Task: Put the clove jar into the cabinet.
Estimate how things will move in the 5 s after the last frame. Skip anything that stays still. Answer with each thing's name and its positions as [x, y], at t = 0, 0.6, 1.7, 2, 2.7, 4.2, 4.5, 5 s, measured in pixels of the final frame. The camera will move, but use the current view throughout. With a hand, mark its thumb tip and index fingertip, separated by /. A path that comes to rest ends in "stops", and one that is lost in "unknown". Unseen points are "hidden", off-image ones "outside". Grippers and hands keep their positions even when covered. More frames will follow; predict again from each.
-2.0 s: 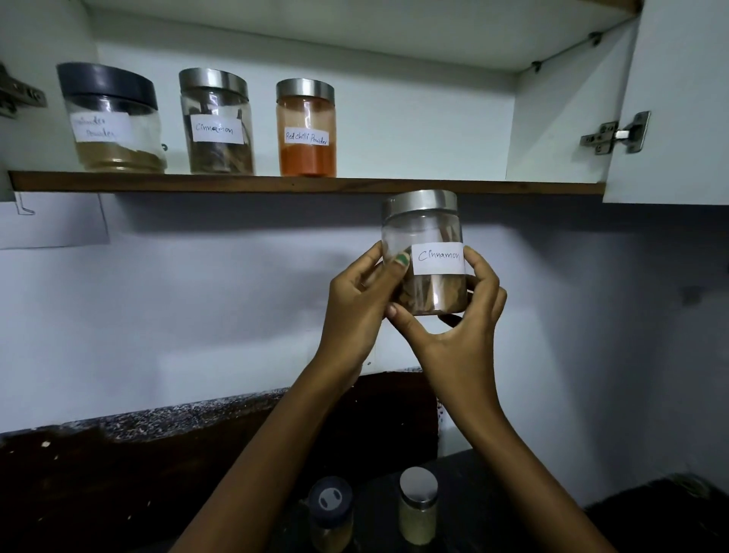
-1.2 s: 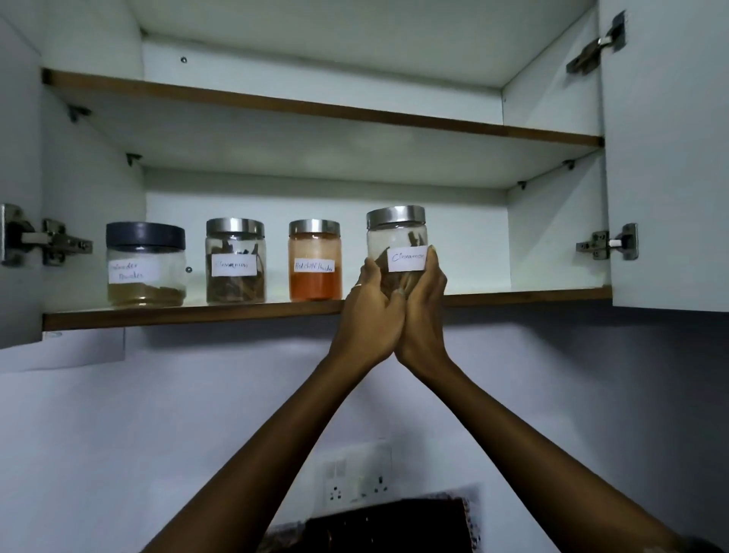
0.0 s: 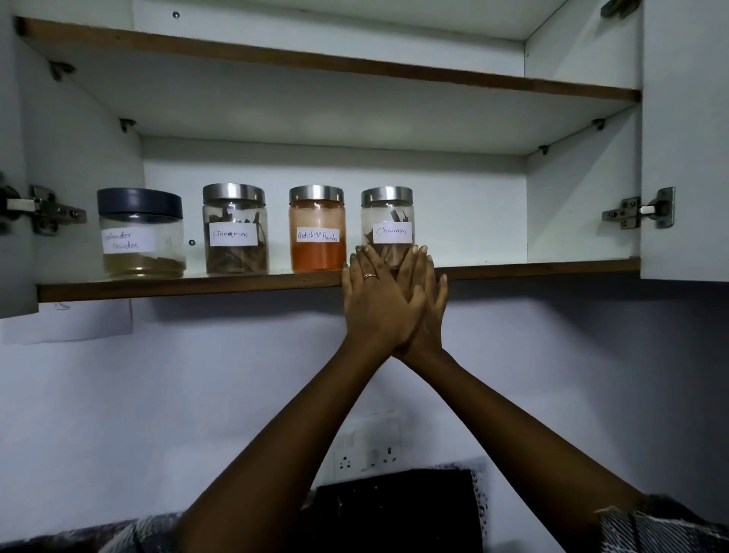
steel-lidded jar labelled Cloves: hidden outside outside outside [427, 482] [538, 450] [558, 302] [476, 218]
left hand: [415, 275]/[369, 240] outside outside outside/[325, 527] [405, 406]/[418, 399] [490, 408]/[494, 368] [542, 363]/[477, 280] [498, 268]/[448, 227]
right hand: [365, 300]/[411, 248] outside outside outside/[365, 543] [429, 492]/[453, 434] [449, 489]/[573, 372] [475, 349]/[603, 256] [441, 248]/[506, 191]

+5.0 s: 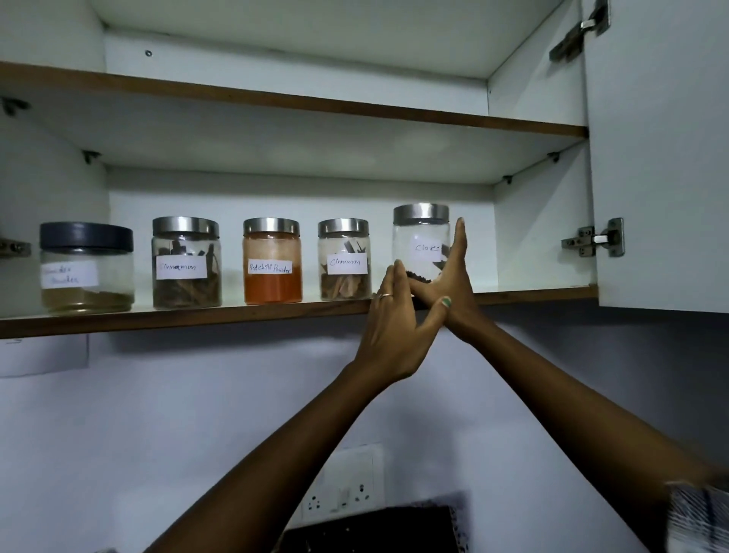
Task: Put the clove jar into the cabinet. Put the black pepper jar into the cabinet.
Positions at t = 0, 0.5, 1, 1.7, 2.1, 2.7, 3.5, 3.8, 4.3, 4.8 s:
steel-lidded jar labelled Cloves: [421, 247] [400, 254] stops
dark-lidded jar labelled Black Pepper: outside outside outside outside outside outside outside [401, 531] [394, 480] [414, 447]
left hand: [444, 296]/[399, 255] [436, 304]/[392, 268] [378, 458]/[362, 400] outside outside outside [295, 552]/[323, 497] [405, 527]/[397, 465] [356, 474]/[387, 435] [366, 444]/[387, 403]
right hand: [394, 276]/[456, 219] [387, 281]/[433, 242] [396, 441]/[413, 390] outside outside outside outside/[325, 547] outside/[457, 503] outside/[436, 445] [380, 552]/[471, 415]

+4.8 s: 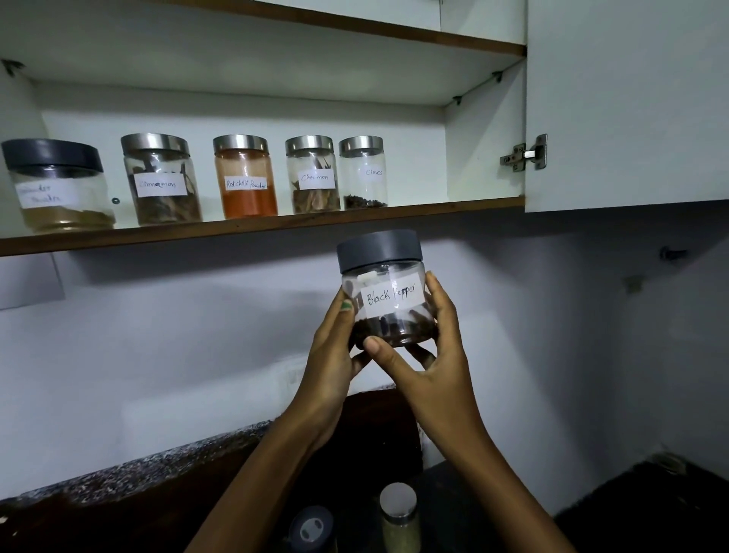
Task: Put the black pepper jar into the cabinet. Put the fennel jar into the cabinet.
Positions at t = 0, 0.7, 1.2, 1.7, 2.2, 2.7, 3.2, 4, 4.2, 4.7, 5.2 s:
dark-lidded jar labelled Black Pepper: [386, 288] [450, 189] [418, 171] [404, 171] hidden hidden hidden [407, 174] stops
steel-lidded jar of green fennel: [400, 519] [400, 519] [400, 519] [400, 519] [400, 519] [400, 518] [397, 491] [383, 309] [392, 288] [404, 286] [416, 276]
left hand: [351, 301]/[363, 277] [458, 222]/[420, 178] [427, 227]/[401, 184] [419, 232]/[394, 190] [401, 392]/[392, 358] [408, 531]/[378, 484] [409, 483]/[386, 458] [372, 287]/[378, 283] [388, 279]/[390, 276] [378, 251]/[400, 255] [384, 244]/[413, 245]
right hand: [368, 347]/[424, 271] [418, 223]/[475, 168] [396, 196]/[440, 153] [395, 197]/[431, 165] [413, 381]/[411, 360] [413, 549]/[415, 491] [419, 503]/[412, 467] [412, 317]/[374, 320] [402, 311]/[418, 288] [402, 332]/[432, 257] [426, 317]/[457, 248]

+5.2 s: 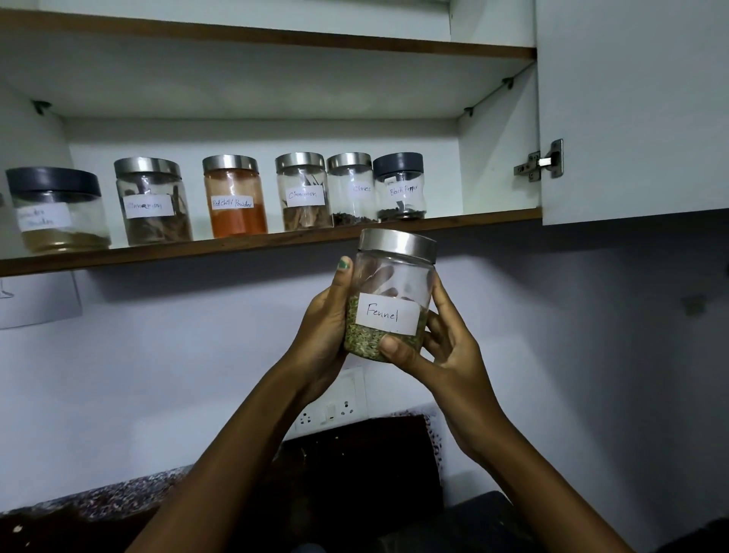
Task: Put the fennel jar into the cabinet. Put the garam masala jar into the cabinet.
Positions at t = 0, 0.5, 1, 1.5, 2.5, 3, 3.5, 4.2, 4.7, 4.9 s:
steel-lidded jar of green fennel: [388, 295] [462, 165] [454, 175] [445, 182] hidden hidden hidden [443, 185] stops
dark-lidded jar labelled Garam Masala: outside outside outside outside outside outside [301, 541] [305, 348] [342, 324] [356, 318]
left hand: [349, 260]/[389, 261] [473, 229]/[427, 182] [465, 245]/[443, 196] [462, 254]/[444, 206] outside/[276, 520] outside [315, 539]/[282, 523] [291, 319]/[320, 326] [319, 300]/[341, 295] [333, 293]/[360, 291]
right hand: [387, 344]/[434, 264] [468, 193]/[505, 161] [457, 192]/[483, 164] [456, 201]/[472, 187] outside/[315, 529] outside [324, 545]/[323, 508] [322, 357]/[315, 347] [313, 364]/[371, 292] [328, 356]/[392, 285]

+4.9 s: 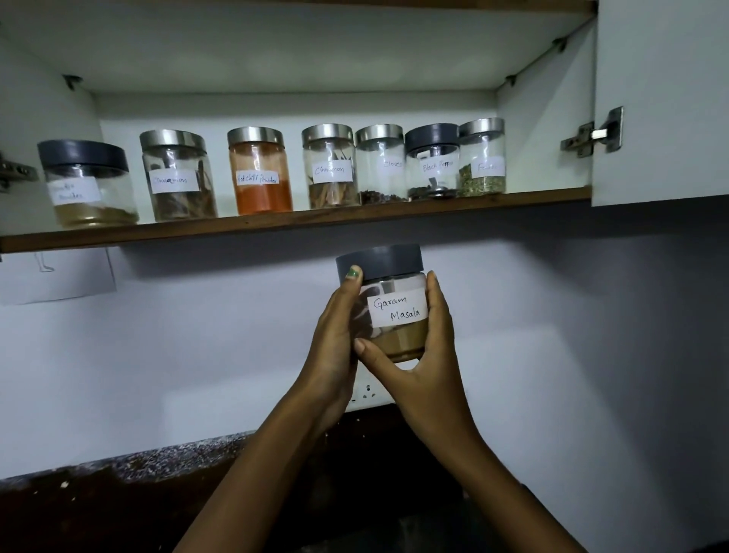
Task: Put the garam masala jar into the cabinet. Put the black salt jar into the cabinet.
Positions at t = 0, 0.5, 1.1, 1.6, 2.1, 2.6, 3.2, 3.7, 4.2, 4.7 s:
dark-lidded jar labelled Garam Masala: [386, 303] [521, 231] [564, 138] [530, 156] [524, 159] hidden hidden hidden hidden [523, 157]
steel-lidded jar of black peppercorns: outside outside outside outside outside outside outside outside outside [276, 399]
left hand: [363, 275]/[390, 274] [516, 279]/[472, 223] [570, 207]/[533, 161] [534, 233]/[509, 183] [526, 236]/[508, 189] [372, 348]/[374, 323] [195, 548]/[205, 517] outside outside/[199, 544] [265, 355]/[268, 352]
right hand: [356, 342]/[426, 269] [484, 261]/[563, 206] [531, 155]/[601, 119] [508, 171]/[564, 135] [524, 178]/[559, 151] [383, 335]/[376, 322] [205, 550]/[210, 507] outside outside/[230, 538] [293, 393]/[286, 385]

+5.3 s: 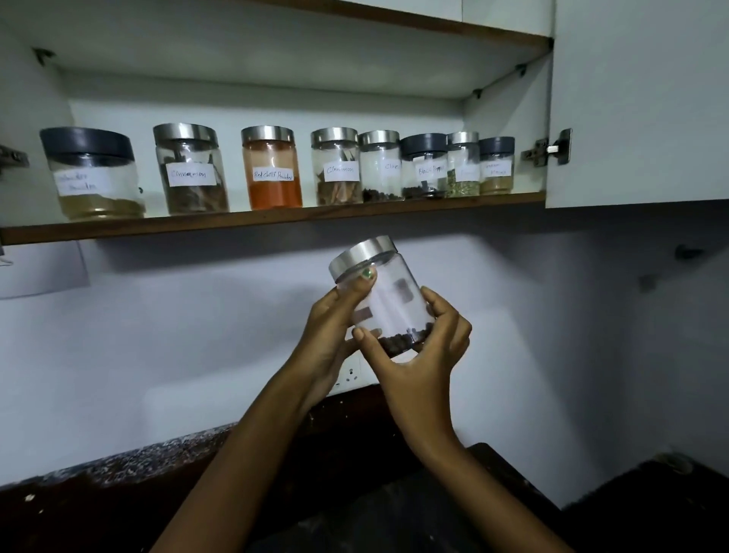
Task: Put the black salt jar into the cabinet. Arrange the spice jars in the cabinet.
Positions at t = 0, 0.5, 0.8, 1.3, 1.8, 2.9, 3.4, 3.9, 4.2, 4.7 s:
steel-lidded jar of black peppercorns: [382, 296] [362, 293] [365, 299] [389, 298] [536, 254] [542, 159] [522, 166] [529, 159] [529, 159] hidden
left hand: [372, 278]/[382, 276] [321, 270]/[373, 279] [325, 274]/[375, 279] [345, 272]/[395, 278] [494, 255]/[516, 254] [533, 217]/[528, 171] [521, 220]/[515, 177] [517, 211]/[522, 181] [457, 201]/[462, 180] [247, 186]/[246, 158]
right hand: [354, 333]/[414, 287] [337, 352]/[401, 284] [344, 357]/[401, 292] [371, 351]/[423, 288] [506, 299]/[574, 247] [520, 184]/[563, 147] [512, 185]/[549, 164] [509, 183]/[518, 159] [457, 173]/[449, 163] [249, 158]/[243, 136]

